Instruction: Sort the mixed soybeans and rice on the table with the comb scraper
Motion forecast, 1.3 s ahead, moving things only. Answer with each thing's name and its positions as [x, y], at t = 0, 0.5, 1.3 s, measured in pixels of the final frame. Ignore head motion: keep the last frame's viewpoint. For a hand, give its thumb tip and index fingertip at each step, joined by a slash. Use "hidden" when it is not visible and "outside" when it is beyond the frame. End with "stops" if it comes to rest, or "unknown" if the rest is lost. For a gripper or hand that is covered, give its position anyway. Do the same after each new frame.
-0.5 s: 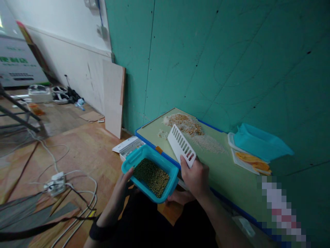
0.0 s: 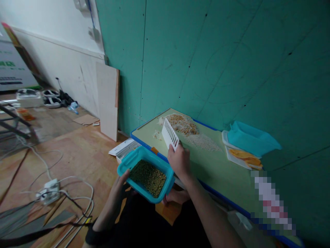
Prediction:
white slotted comb scraper: [170, 135] [183, 138] [201, 144]
right hand: [172, 145]/[171, 147] [183, 145]/[183, 145] [202, 151]/[202, 152]

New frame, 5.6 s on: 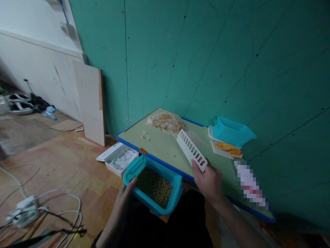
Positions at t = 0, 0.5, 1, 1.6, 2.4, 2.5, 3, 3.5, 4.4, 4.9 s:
white slotted comb scraper: [191, 150] [177, 165] [159, 131] [154, 130] [152, 131] [153, 132] [146, 143] [164, 147] [154, 133] [152, 134]
right hand: [194, 161]/[194, 161] [185, 172]/[182, 175] [164, 140]/[165, 140] [158, 137]/[160, 137] [157, 138]/[159, 138] [157, 137]/[159, 138] [153, 150]/[154, 153] [167, 155]/[168, 158] [159, 140]/[160, 141] [157, 139]/[159, 141]

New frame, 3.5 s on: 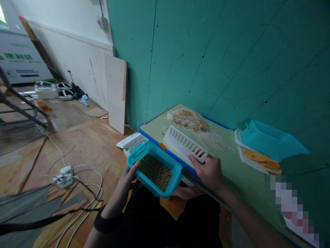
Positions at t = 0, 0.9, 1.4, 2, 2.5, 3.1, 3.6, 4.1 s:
white slotted comb scraper: [186, 145] [176, 129] [173, 129] [180, 125] [175, 128] [172, 134] [178, 129] [178, 126]
right hand: [190, 155]/[189, 157] [181, 137]/[181, 138] [178, 136]/[180, 138] [184, 132]/[185, 134] [180, 135]/[183, 136] [178, 142]/[180, 143] [182, 138]/[183, 140] [182, 133]/[183, 135]

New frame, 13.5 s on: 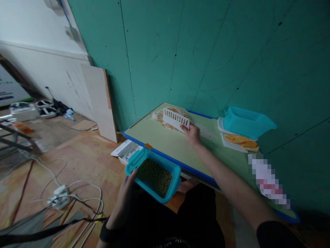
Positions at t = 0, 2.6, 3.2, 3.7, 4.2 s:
white slotted comb scraper: [176, 120] [168, 119] [164, 120] [163, 121] [163, 125]
right hand: [180, 125]/[182, 128] [173, 124]/[173, 125] [171, 123]/[170, 124] [171, 124]/[171, 127] [171, 127]/[171, 129]

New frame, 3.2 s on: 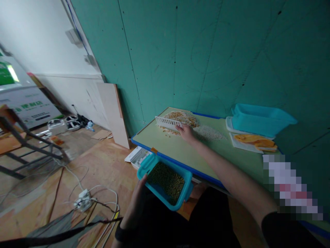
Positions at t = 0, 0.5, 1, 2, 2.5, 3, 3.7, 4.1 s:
teal plastic container of beans: hidden [165, 181] [165, 180] [161, 180] [161, 179] [161, 179] [151, 177] [154, 177]
white slotted comb scraper: [169, 124] [168, 125] [168, 129] [165, 127] [166, 134] [168, 129] [154, 134] [155, 135]
right hand: [176, 126]/[175, 128] [176, 128]/[176, 131] [175, 130]/[176, 133] [172, 129]/[173, 132] [175, 135]/[174, 135] [175, 131]/[176, 134] [162, 136]/[162, 139] [163, 137]/[164, 140]

